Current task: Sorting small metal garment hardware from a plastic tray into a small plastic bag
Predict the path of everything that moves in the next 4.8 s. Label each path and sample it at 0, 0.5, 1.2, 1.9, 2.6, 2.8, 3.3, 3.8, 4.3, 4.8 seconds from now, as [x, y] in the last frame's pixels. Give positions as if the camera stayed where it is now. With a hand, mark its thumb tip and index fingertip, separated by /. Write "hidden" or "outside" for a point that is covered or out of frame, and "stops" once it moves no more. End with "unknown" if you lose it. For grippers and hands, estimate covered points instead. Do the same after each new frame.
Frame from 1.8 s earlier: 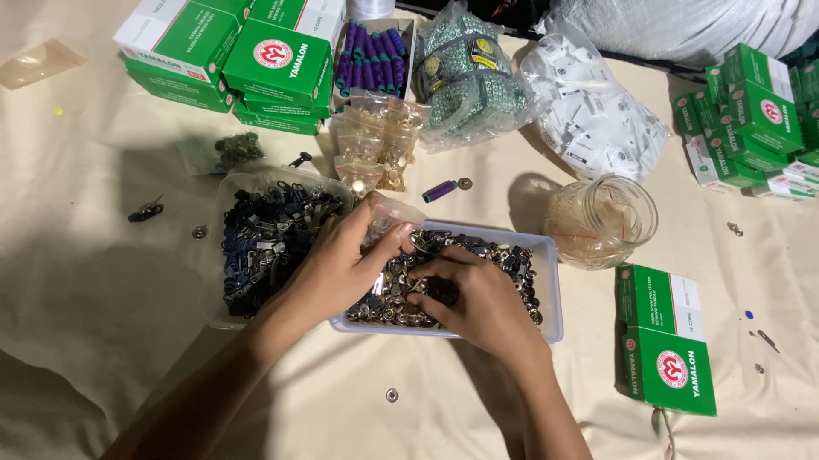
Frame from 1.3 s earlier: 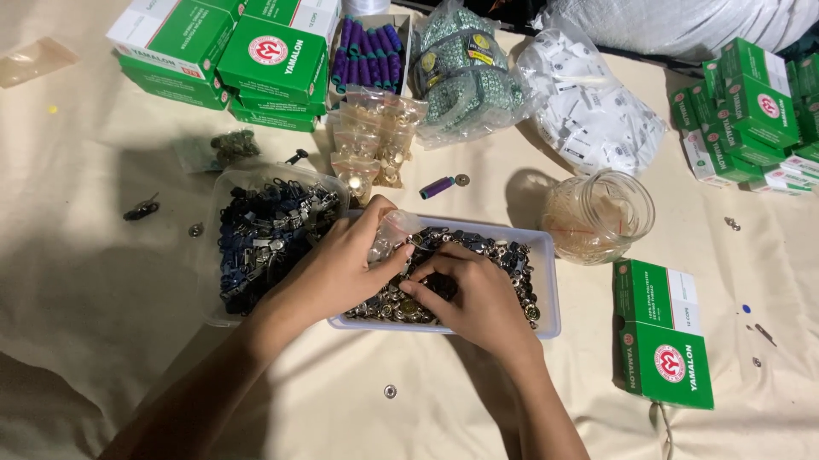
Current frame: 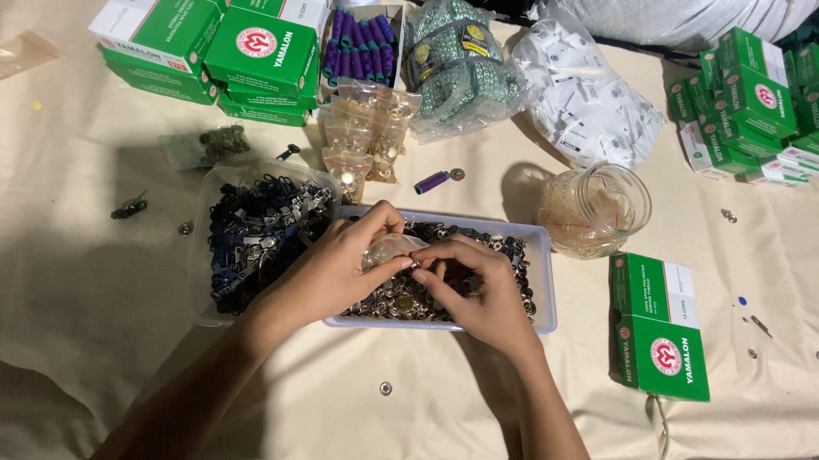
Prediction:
small clear plastic zip bag: [390, 250] [392, 245] [398, 262] [390, 237] [394, 245] [392, 234] [374, 208] [374, 213] [364, 215] [371, 222]
left hand: [398, 263]/[399, 240] [403, 258]/[398, 229] [407, 274]/[417, 258] [404, 246]/[401, 229] [406, 258]/[410, 230] [402, 246]/[409, 225] [394, 219]/[392, 180] [398, 219]/[389, 188] [395, 216]/[367, 182] [395, 228]/[389, 211]
right hand: [418, 272]/[412, 257] [431, 262]/[425, 245] [442, 261]/[439, 257] [422, 266]/[425, 236] [442, 247]/[435, 239] [430, 258]/[426, 244] [424, 281]/[426, 272] [418, 275]/[420, 270] [421, 272]/[422, 260] [442, 270]/[434, 249]

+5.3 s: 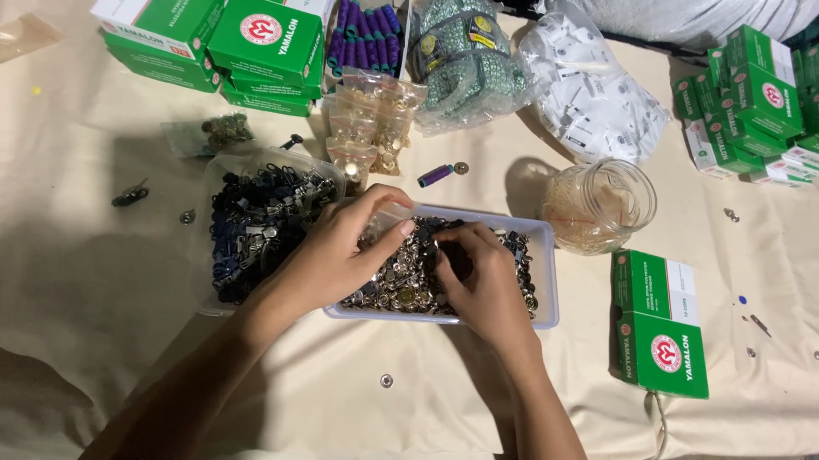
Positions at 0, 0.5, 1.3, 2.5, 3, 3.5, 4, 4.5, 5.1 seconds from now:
small clear plastic zip bag: [384, 222] [390, 232] [396, 227] [399, 250] [396, 245] [407, 258] [396, 225] [400, 252] [402, 258]
left hand: [402, 227]/[411, 206] [414, 242]/[420, 211] [401, 219]/[423, 205] [383, 262]/[409, 226] [410, 257]/[413, 230] [414, 270]/[431, 234] [405, 228]/[421, 218] [405, 258]/[419, 248] [417, 265]/[425, 252]
right hand: [445, 257]/[433, 239] [424, 261]/[421, 251] [451, 245]/[440, 236] [446, 248]/[441, 237] [430, 254]/[425, 253] [434, 254]/[433, 251] [441, 290]/[438, 280] [463, 297]/[457, 279] [432, 265]/[434, 259]

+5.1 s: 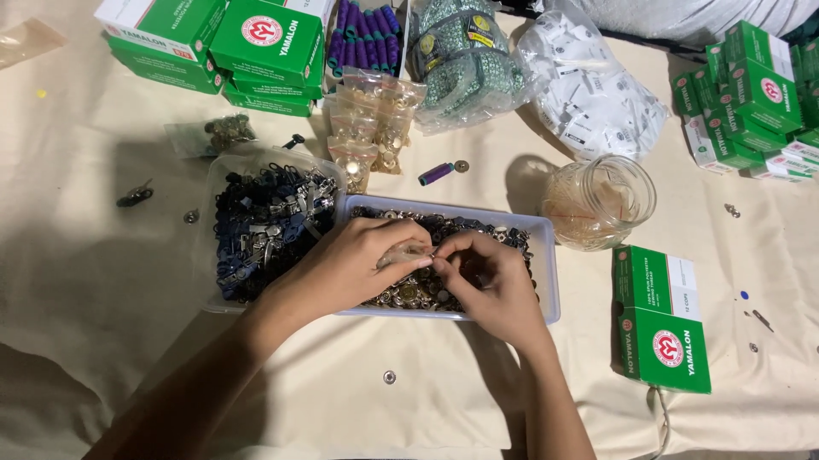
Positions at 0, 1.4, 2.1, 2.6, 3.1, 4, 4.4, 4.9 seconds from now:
small clear plastic zip bag: [404, 254] [403, 250] [421, 250] [404, 221] [401, 229] [408, 245] [403, 248] [402, 223]
left hand: [419, 262]/[427, 249] [414, 242]/[375, 264] [437, 274]/[440, 226] [415, 224]/[412, 226] [397, 241]/[405, 226] [407, 247]/[417, 231] [408, 255]/[420, 235] [404, 232]/[418, 210]
right hand: [434, 261]/[436, 256] [444, 249]/[439, 246] [454, 247]/[448, 244] [491, 255]/[495, 256] [492, 246]/[474, 220] [420, 283]/[441, 231] [435, 260]/[440, 241] [458, 244]/[458, 211]

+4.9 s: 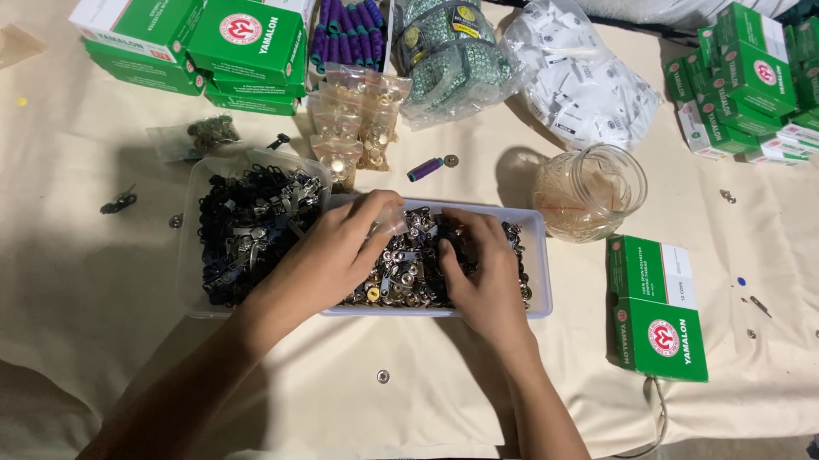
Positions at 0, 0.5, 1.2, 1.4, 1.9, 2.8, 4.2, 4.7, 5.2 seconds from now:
small clear plastic zip bag: [388, 220] [392, 234] [392, 250] [395, 254] [393, 263] [377, 225] [394, 234] [388, 225] [395, 233]
left hand: [390, 229]/[404, 206] [394, 238]/[412, 210] [401, 265]/[412, 235] [401, 276]/[412, 230] [409, 285]/[413, 251] [393, 230]/[391, 197] [396, 228]/[414, 213] [400, 226]/[415, 205] [410, 255]/[414, 210]
right hand: [446, 239]/[445, 206] [441, 235]/[437, 228] [437, 247]/[438, 235] [436, 249]/[437, 239] [415, 261]/[416, 260] [462, 236]/[468, 260] [424, 261]/[428, 251] [454, 236]/[443, 225] [420, 261]/[418, 253]

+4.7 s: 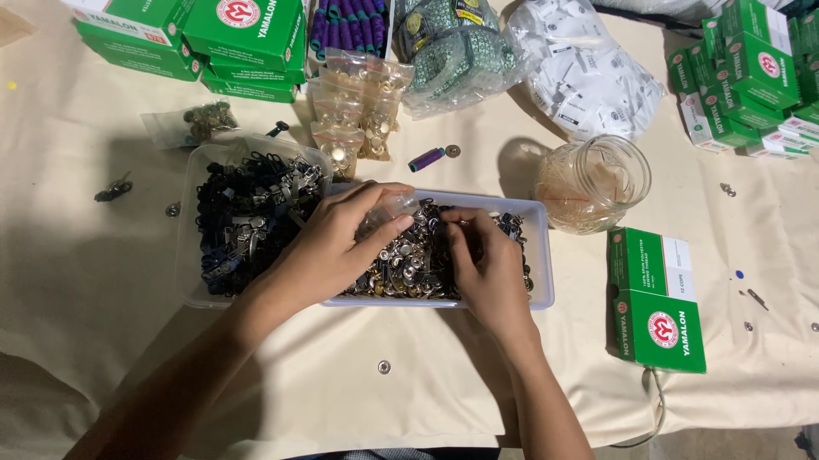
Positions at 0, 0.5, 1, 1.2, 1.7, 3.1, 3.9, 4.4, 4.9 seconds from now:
small clear plastic zip bag: [389, 213] [397, 222] [398, 241] [397, 239] [398, 227] [397, 229] [398, 236] [397, 242] [389, 216]
left hand: [402, 214]/[417, 193] [412, 243]/[415, 198] [408, 256]/[422, 220] [409, 256]/[422, 221] [400, 241]/[411, 212] [403, 243]/[413, 216] [408, 251]/[415, 213] [407, 256]/[419, 220] [387, 213]/[410, 207]
right hand: [455, 226]/[443, 214] [421, 251]/[419, 242] [428, 245]/[427, 244] [426, 244]/[420, 231] [481, 234]/[476, 218] [452, 244]/[437, 235] [469, 224]/[459, 215] [425, 244]/[424, 227] [427, 245]/[423, 227]

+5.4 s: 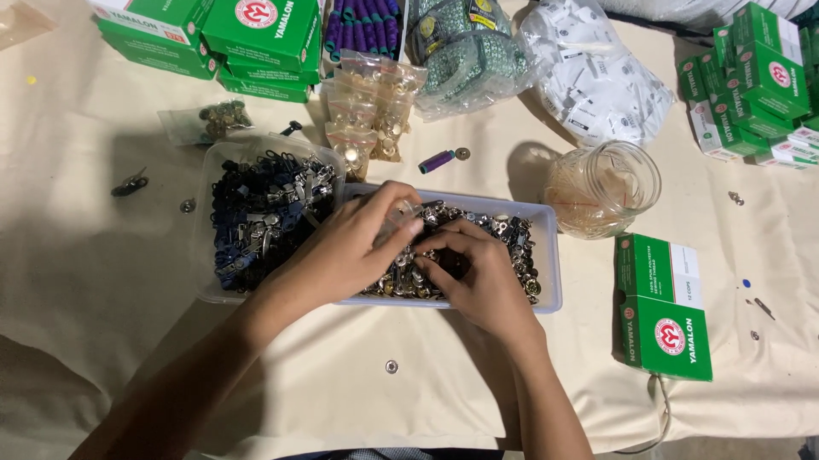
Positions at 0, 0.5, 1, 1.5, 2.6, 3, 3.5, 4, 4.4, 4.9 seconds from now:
small clear plastic zip bag: [399, 220] [399, 221] [407, 216] [425, 250] [386, 158] stops
small clear plastic zip bag: hidden hidden hidden hidden hidden hidden hidden [432, 206] [422, 231] [407, 244]
left hand: [412, 220]/[421, 199] [409, 229]/[423, 198] [393, 205]/[426, 196] [432, 259]/[435, 237] [397, 215]/[390, 206] [451, 313]/[452, 262] [445, 315]/[450, 271] [418, 241]/[412, 181] [409, 229]/[411, 219] [414, 241]/[430, 233]
right hand: [422, 260]/[416, 248] [449, 243]/[452, 235] [438, 245]/[438, 228] [425, 269]/[437, 242] [399, 152]/[402, 133] [588, 155]/[605, 181] [578, 178]/[598, 164] [454, 221]/[449, 204] [437, 228]/[442, 220] [417, 243]/[418, 232]

